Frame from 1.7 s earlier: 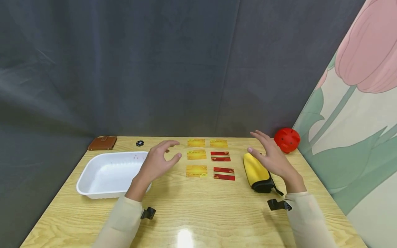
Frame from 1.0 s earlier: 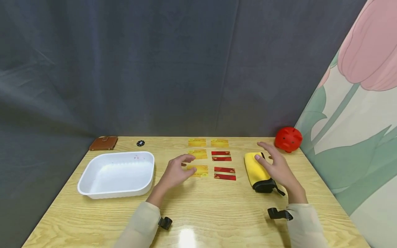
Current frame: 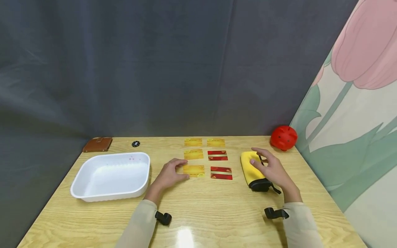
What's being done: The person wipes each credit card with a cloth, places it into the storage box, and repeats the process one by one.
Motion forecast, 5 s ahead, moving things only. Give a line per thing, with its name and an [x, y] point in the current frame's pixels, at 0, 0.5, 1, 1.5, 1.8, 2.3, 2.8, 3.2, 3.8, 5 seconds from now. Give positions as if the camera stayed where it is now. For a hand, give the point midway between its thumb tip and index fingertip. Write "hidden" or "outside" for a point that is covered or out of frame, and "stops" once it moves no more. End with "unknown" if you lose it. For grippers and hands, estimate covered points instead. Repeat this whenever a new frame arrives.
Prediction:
yellow cloth with black trim: [255, 171] [255, 171] [254, 171] [253, 170] [253, 170] [254, 164] [247, 159] [233, 162] [217, 169] [230, 162]
gold credit card: [194, 171] [194, 171] [193, 171] [194, 169] [193, 170] [196, 161] [197, 158] [198, 157] stops
left hand: [193, 169] [193, 170] [193, 171] [193, 172] [193, 170] [195, 160] [195, 157] [195, 156] [200, 157] [196, 156]
right hand: [256, 155] [255, 161] [252, 164] [250, 164] [251, 164] [254, 157] [248, 151] [233, 155] [216, 165] [230, 156]

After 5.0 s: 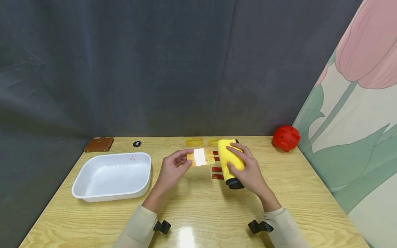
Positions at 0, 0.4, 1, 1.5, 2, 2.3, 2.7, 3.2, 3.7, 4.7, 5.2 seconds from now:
yellow cloth with black trim: [232, 163] [233, 162] [226, 160] [227, 160] [225, 162] [220, 164] [209, 172] [206, 173] [213, 169] [234, 158] [238, 158]
gold credit card: [201, 157] [200, 156] [192, 152] [189, 149] [191, 150] [193, 152] [189, 154] [188, 154] [195, 157] [146, 147] [129, 155]
left hand: [197, 156] [195, 157] [188, 153] [184, 151] [186, 150] [190, 154] [194, 156] [195, 157] [199, 159] [140, 150] [123, 156]
right hand: [231, 156] [232, 155] [226, 153] [228, 153] [225, 155] [220, 158] [208, 167] [205, 169] [212, 163] [233, 151] [239, 150]

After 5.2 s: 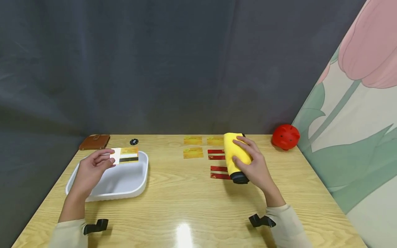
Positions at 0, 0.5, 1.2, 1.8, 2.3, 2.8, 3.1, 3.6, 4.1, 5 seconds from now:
yellow cloth with black trim: [238, 158] [239, 157] [238, 158] [237, 158] [237, 159] [240, 157] [242, 157] [246, 156] stops
gold credit card: [125, 156] [128, 166] [131, 170] [132, 169] [133, 174] stops
left hand: [120, 155] [124, 163] [128, 166] [125, 166] [124, 166] [136, 157] [161, 153] [192, 152] stops
right hand: [238, 150] [238, 150] [238, 150] [237, 151] [237, 151] [240, 149] [242, 149] [246, 148] stops

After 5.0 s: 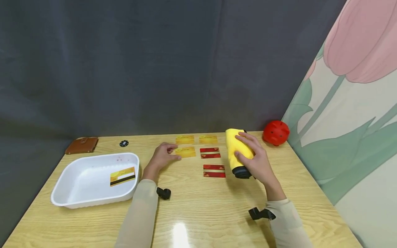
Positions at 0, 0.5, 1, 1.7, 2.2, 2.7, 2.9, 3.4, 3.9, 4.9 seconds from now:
yellow cloth with black trim: [239, 153] [240, 153] [240, 153] [238, 154] [235, 155] [220, 161] [213, 166] [203, 173] [210, 167] [226, 159]
gold credit card: [185, 152] [185, 153] [185, 151] [185, 149] [190, 155] [192, 155] [192, 157] [185, 158] [191, 159] [193, 157]
left hand: [184, 152] [184, 154] [183, 152] [182, 149] [186, 155] [188, 157] [191, 158] [192, 157] [193, 159] [188, 158]
right hand: [240, 145] [240, 145] [240, 145] [238, 146] [235, 147] [220, 155] [213, 160] [201, 168] [209, 161] [226, 151]

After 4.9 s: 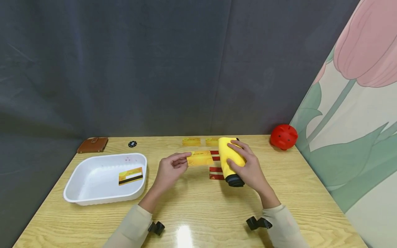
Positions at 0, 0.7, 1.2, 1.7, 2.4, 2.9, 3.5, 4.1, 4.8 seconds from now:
yellow cloth with black trim: [232, 161] [233, 162] [233, 161] [232, 160] [212, 172] [209, 175] [224, 165] [236, 159] [239, 158]
gold credit card: [200, 158] [200, 160] [195, 157] [197, 157] [193, 160] [191, 161] [199, 159] [161, 148] [121, 158]
left hand: [195, 159] [193, 159] [189, 153] [193, 157] [198, 160] [198, 161] [196, 159] [154, 148] [113, 155]
right hand: [232, 153] [232, 153] [233, 153] [232, 153] [210, 167] [207, 170] [223, 158] [236, 151] [239, 149]

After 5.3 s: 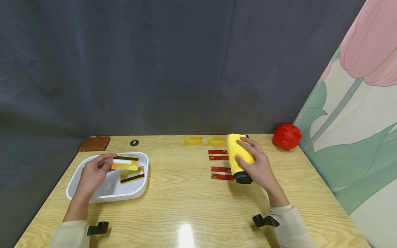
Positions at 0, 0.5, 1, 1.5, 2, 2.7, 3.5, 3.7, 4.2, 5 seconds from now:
yellow cloth with black trim: [241, 158] [240, 159] [240, 159] [240, 159] [241, 159] [244, 157] [250, 156] stops
gold credit card: [125, 163] [131, 166] [133, 167] [133, 169] [131, 176] stops
left hand: [119, 157] [125, 160] [128, 162] [127, 165] [127, 167] [161, 148] [191, 139] [190, 138] [194, 140] [192, 143]
right hand: [241, 150] [240, 150] [239, 151] [240, 151] [241, 150] [244, 149] [251, 148] stops

